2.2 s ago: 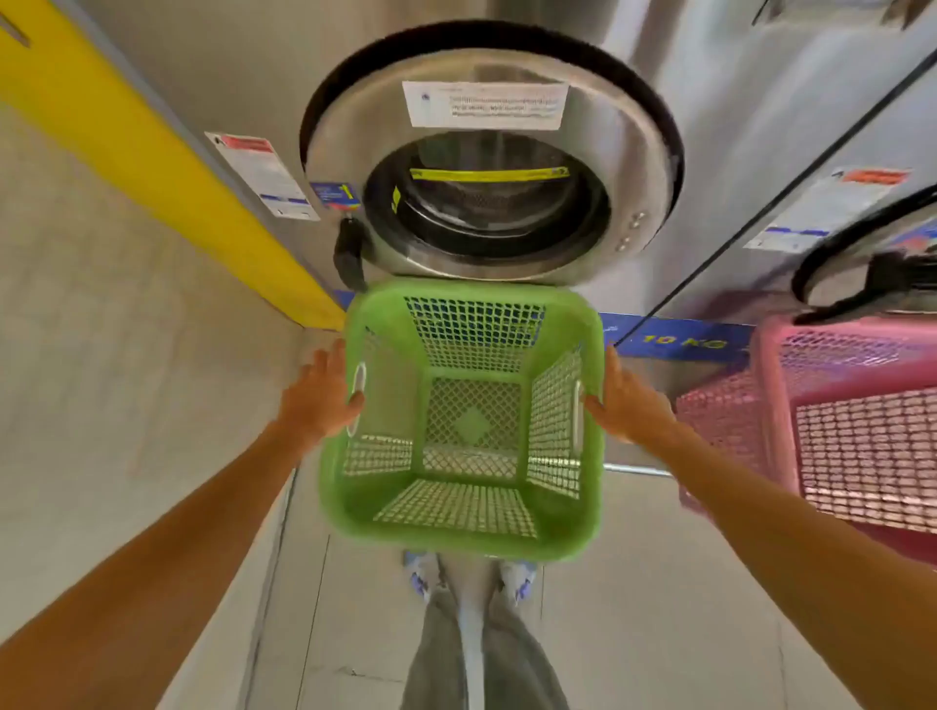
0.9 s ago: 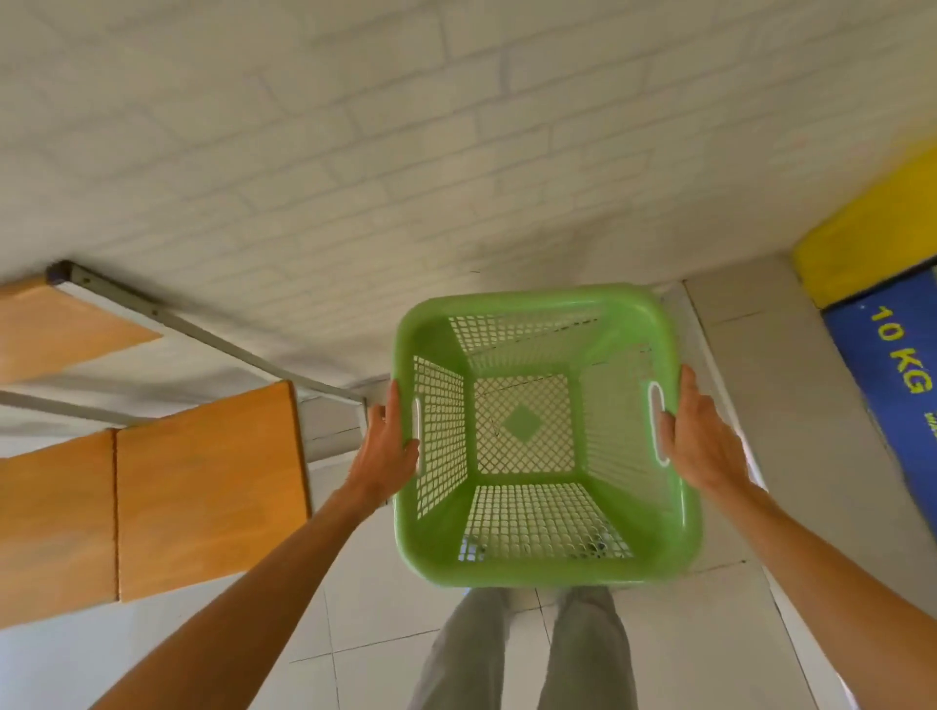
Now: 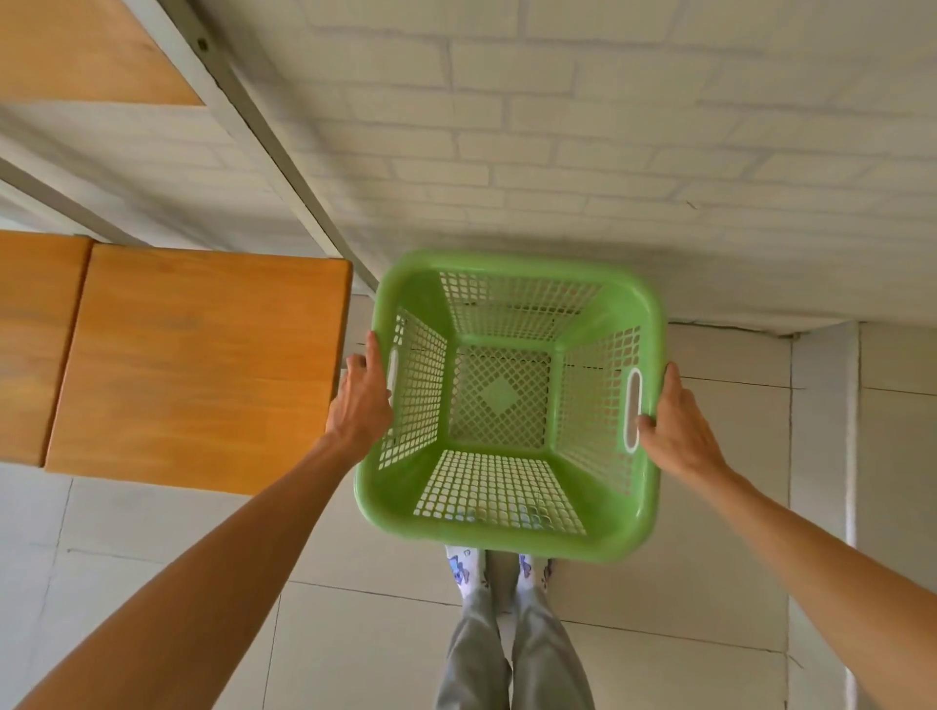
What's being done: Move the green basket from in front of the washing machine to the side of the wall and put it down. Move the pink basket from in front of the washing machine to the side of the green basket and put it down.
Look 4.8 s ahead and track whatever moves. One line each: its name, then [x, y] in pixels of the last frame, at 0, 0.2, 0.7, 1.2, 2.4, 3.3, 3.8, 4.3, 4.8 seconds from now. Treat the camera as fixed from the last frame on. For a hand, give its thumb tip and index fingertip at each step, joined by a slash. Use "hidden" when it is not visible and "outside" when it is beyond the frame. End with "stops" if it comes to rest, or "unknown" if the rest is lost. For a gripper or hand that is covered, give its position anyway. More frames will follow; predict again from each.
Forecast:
green laundry basket: [508, 401] [504, 396] [481, 385] stops
left hand: [382, 402]/[371, 335] [376, 389]/[369, 329] [393, 433]/[364, 320] outside outside outside outside outside [763, 500]/[748, 419]
right hand: [641, 420]/[663, 372] [633, 411]/[662, 359] [766, 491]/[848, 418] unknown

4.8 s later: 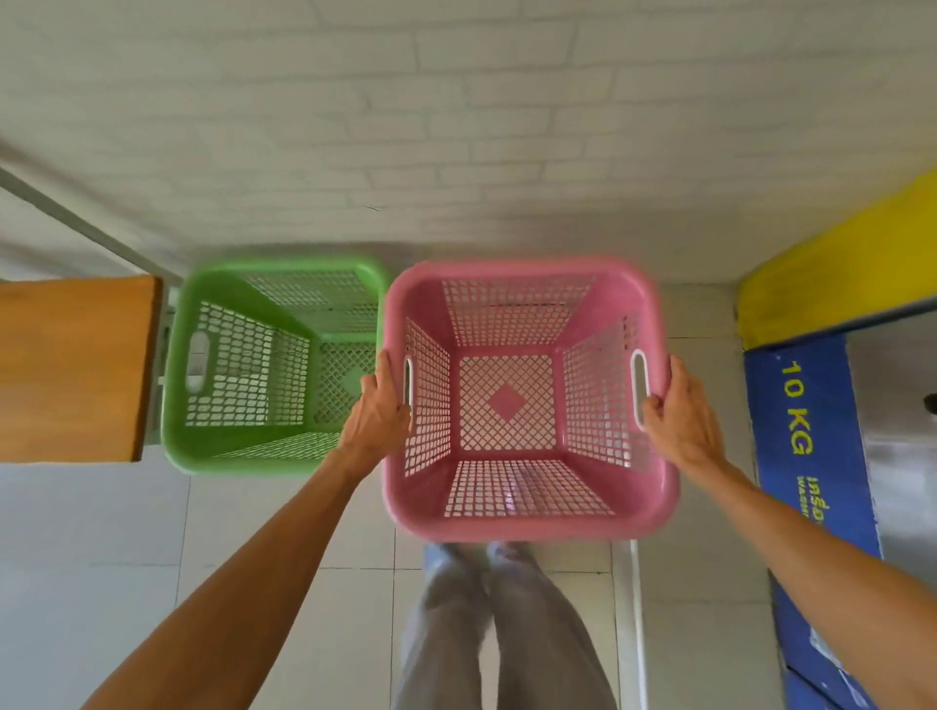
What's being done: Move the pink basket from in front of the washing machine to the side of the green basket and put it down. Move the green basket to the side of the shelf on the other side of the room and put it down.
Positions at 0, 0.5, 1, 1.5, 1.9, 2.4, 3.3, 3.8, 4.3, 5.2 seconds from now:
green laundry basket: [278, 366] [278, 366] [278, 366] [278, 366] [278, 366] [309, 372] [254, 370] outside outside outside
pink laundry basket: [524, 398] [518, 355] [516, 352] [524, 356] stops
left hand: [401, 403]/[385, 349] [422, 374]/[403, 322] [425, 366]/[411, 323] [384, 369]/[360, 320] [259, 401]/[233, 349] [186, 384]/[162, 337] [34, 357]/[16, 311] outside unknown
right hand: [656, 395]/[672, 362] [623, 362]/[632, 329] [620, 361]/[632, 321] [566, 345]/[590, 310] [417, 340]/[438, 301] [346, 361]/[365, 327] [312, 323]/[318, 264] outside outside outside

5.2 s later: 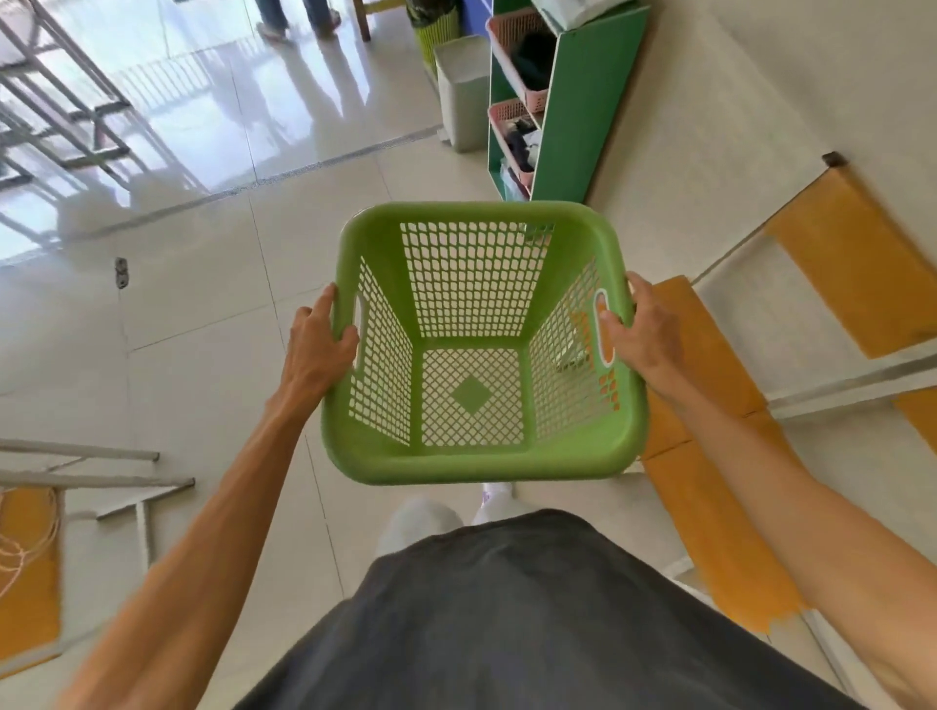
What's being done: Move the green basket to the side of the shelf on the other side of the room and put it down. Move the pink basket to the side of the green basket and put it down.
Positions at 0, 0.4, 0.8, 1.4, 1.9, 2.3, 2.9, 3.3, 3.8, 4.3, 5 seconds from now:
green laundry basket: [480, 348] [473, 252] [490, 186] [558, 201] [574, 227] [584, 238] [577, 249] stops
left hand: [355, 326]/[332, 285] [373, 201]/[370, 166] [419, 104]/[434, 70] [528, 116]/[547, 102] [538, 162]/[567, 147] [551, 175]/[579, 163] [586, 130]/[603, 124] [649, 63]/[686, 55] [680, 168]/[738, 177] [674, 430]/[749, 450] outside
right hand: [603, 311]/[628, 272] [576, 242]/[605, 216] [574, 214]/[615, 205] [602, 243]/[639, 240] [604, 266]/[632, 255] [612, 274]/[642, 264] [630, 186]/[645, 213] [680, 156]/[695, 190] [618, 324]/[628, 373] [506, 649]/outside outside

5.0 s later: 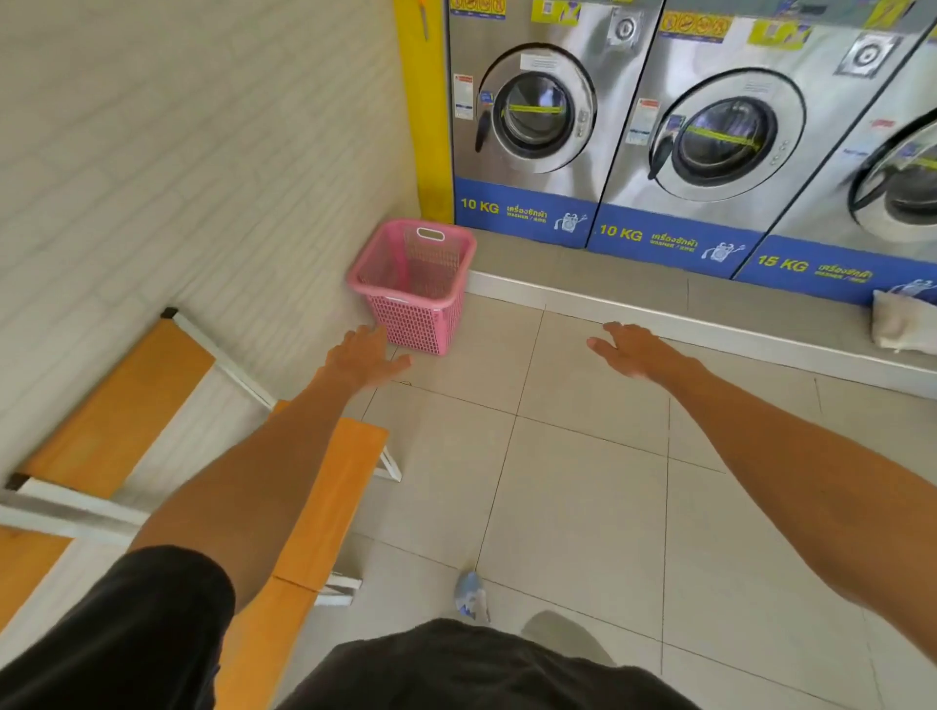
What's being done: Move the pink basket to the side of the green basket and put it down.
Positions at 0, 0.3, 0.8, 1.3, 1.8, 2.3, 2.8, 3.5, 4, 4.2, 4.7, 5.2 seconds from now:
pink laundry basket: [414, 283] [414, 283] [414, 283] [414, 283] [414, 283] [418, 282] [421, 283] [448, 304] [541, 427] [556, 483] outside outside
left hand: [410, 360]/[385, 330] [433, 286]/[404, 269] [463, 203]/[433, 203] [416, 198]/[384, 201] [409, 219]/[382, 231] [405, 269]/[387, 281] [397, 284]/[380, 288] [499, 275]/[488, 298] [680, 390]/[695, 421] [714, 453]/[734, 489] outside outside
right hand: [590, 339]/[608, 328] [586, 252]/[598, 246] [560, 152]/[567, 149] [468, 136]/[470, 135] [434, 170]/[427, 166] [431, 223]/[423, 213] [429, 219]/[421, 215] [400, 212]/[377, 214] [464, 344]/[437, 356] [475, 413]/[447, 429] [390, 687]/outside outside

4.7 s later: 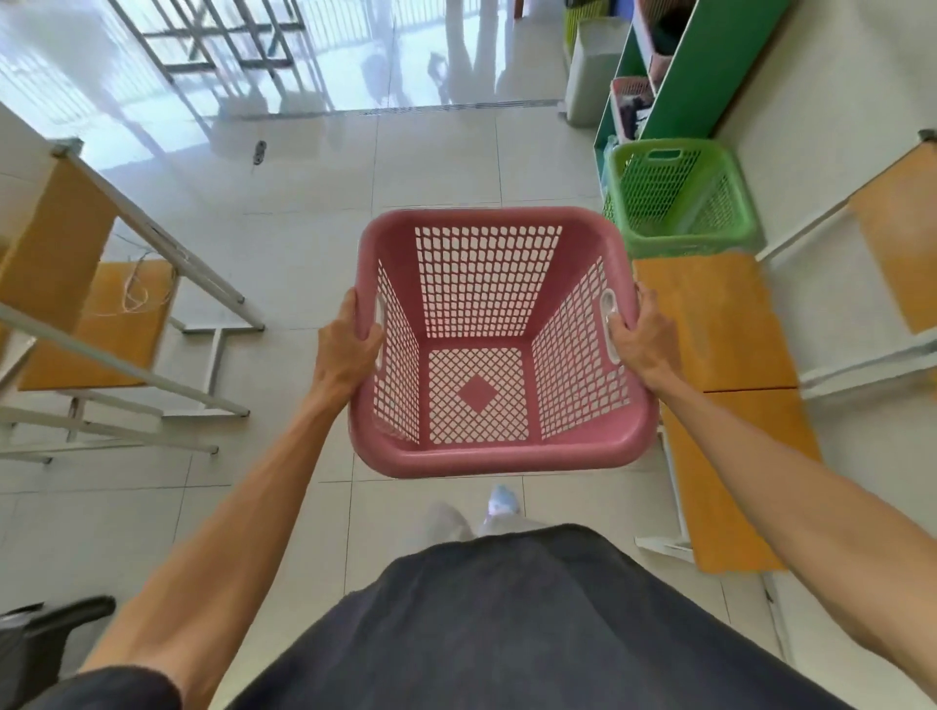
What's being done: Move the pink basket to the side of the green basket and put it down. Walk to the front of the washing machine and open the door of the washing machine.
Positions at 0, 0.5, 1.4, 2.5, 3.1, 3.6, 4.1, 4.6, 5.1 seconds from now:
pink laundry basket: [498, 345] [531, 189] [712, 111] [669, 211] [653, 240] [653, 249] [653, 249] [653, 249] hidden
left hand: [380, 322]/[371, 294] [439, 102]/[436, 75] outside [691, 99]/[703, 90] [672, 137]/[686, 131] [756, 60]/[784, 51] [795, 77]/[841, 85] [678, 259]/[732, 295] [683, 545]/[742, 618]
right hand: [611, 305]/[630, 287] [629, 139]/[651, 132] [811, 75]/[817, 91] [726, 191]/[732, 208] [697, 231]/[700, 242] [757, 153]/[764, 178] [734, 158]/[731, 188] [513, 302]/[494, 352] [477, 602]/[447, 659]

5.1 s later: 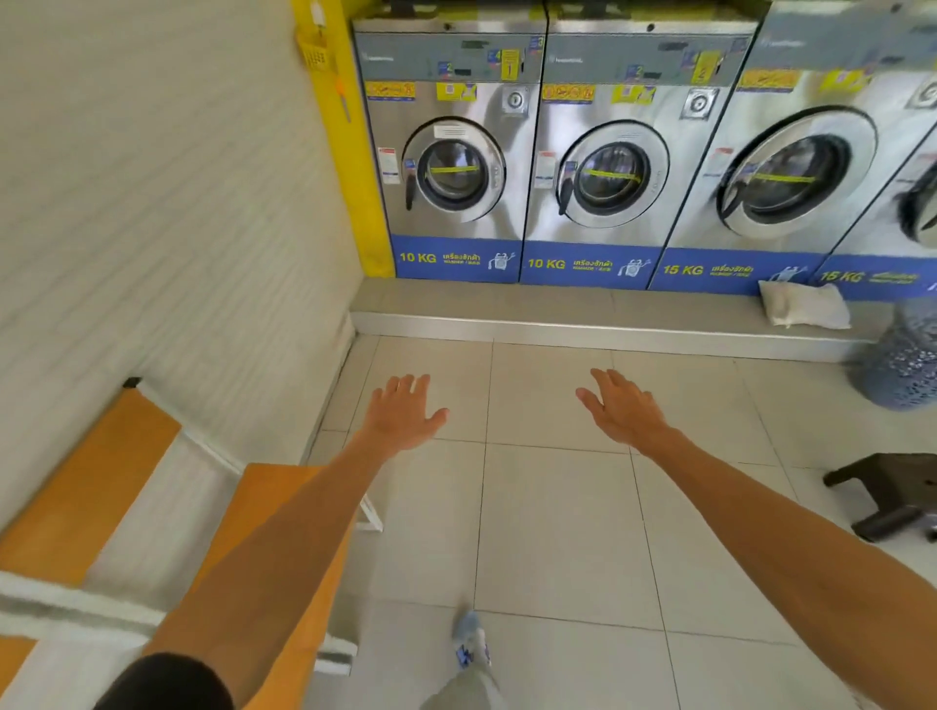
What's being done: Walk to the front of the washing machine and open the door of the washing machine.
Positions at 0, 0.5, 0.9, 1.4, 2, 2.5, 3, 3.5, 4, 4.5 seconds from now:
round steel washing machine door: [613, 174] [613, 174] [613, 174] [613, 174] [613, 174] [615, 171] [617, 177] [625, 189] [644, 199] [643, 195]
left hand: [444, 411]/[424, 378] [467, 274]/[455, 253] [482, 199]/[473, 189] [501, 162]/[504, 160] [534, 163]/[543, 154] [538, 149]/[558, 141] [540, 161]/[559, 142] [544, 162]/[562, 141] [550, 164]/[565, 140] [562, 155]/[570, 137]
right hand: [581, 393]/[595, 378] [573, 275]/[586, 270] [558, 205]/[572, 206] [558, 181]/[567, 184] [569, 184]/[580, 185] [563, 188]/[570, 192] [571, 200]/[578, 201] [603, 223]/[605, 222] [626, 232]/[631, 229] [629, 222]/[644, 215]

